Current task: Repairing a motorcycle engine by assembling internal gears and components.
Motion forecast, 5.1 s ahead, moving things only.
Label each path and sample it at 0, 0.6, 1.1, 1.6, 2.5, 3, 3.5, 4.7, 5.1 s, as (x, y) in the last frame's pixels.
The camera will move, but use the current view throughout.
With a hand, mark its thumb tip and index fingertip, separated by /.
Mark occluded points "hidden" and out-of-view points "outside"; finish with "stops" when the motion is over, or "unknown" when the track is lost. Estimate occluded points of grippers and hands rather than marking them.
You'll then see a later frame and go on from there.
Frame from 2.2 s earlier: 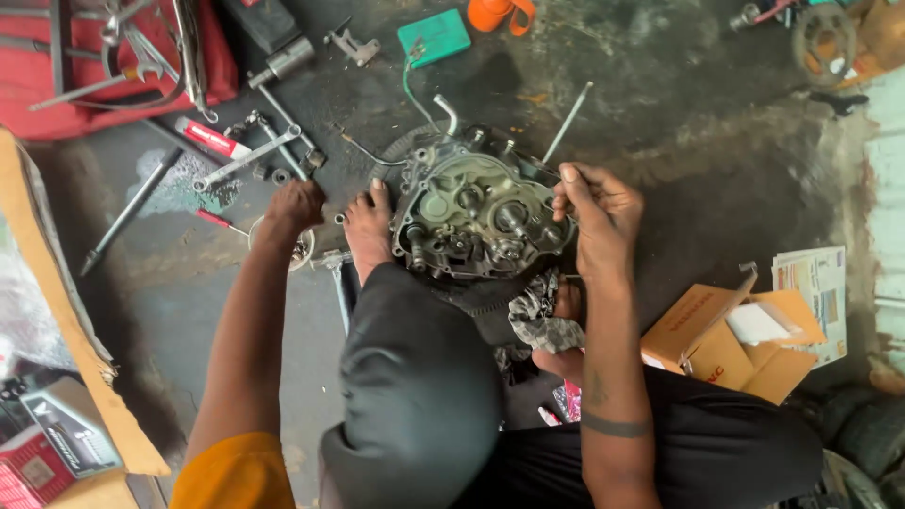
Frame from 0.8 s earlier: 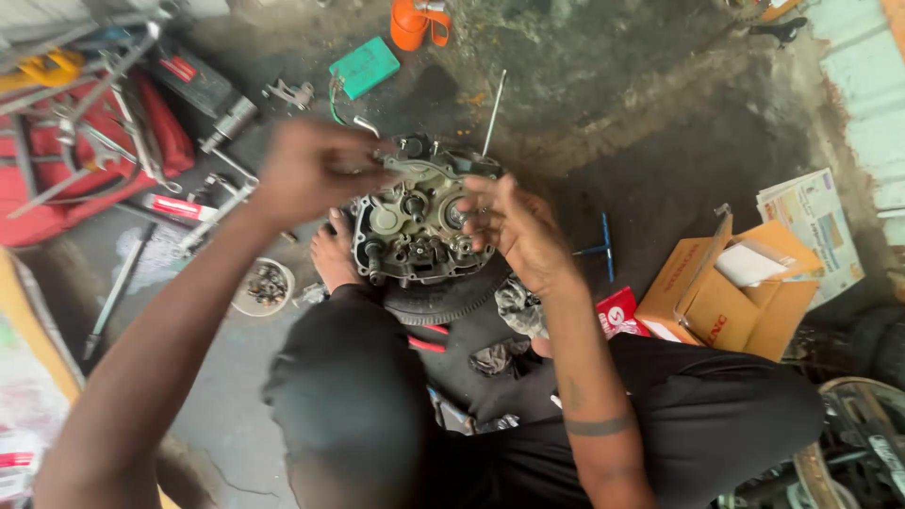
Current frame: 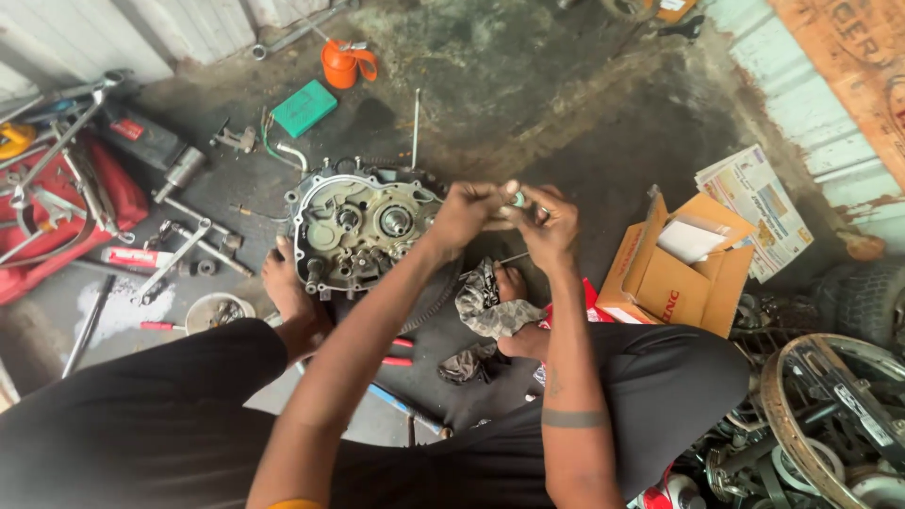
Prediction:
short metal bolt: (520, 201) (458, 229) (448, 232) (436, 225) (438, 222) (442, 230) (437, 225) stops
left hand: (513, 188)/(519, 205) (458, 250)/(450, 252) (435, 240)/(422, 221) (435, 242)/(422, 218) (441, 243)/(425, 216) (437, 242)/(425, 216) (436, 243)/(428, 226) stops
right hand: (504, 212)/(516, 183) (459, 224)/(455, 215) (450, 227)/(451, 213) (438, 234)/(442, 216) (442, 229)/(447, 213) (438, 235)/(443, 211) (434, 233)/(438, 217) stops

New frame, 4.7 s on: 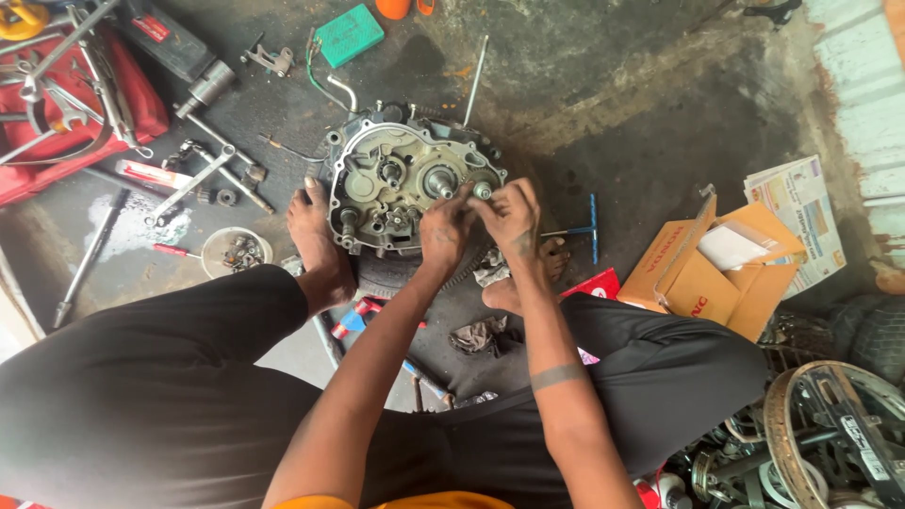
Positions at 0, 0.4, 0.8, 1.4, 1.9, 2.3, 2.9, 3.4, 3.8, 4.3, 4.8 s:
right hand: (476, 198)/(493, 192) (477, 195)/(494, 185) (491, 200)/(495, 189) (475, 187)/(495, 190) (478, 180)/(494, 199) (478, 182)/(496, 202) (469, 196)/(492, 188) (480, 184)/(492, 201) (485, 183)/(496, 201) (479, 194)/(497, 194) (481, 199)/(499, 202)

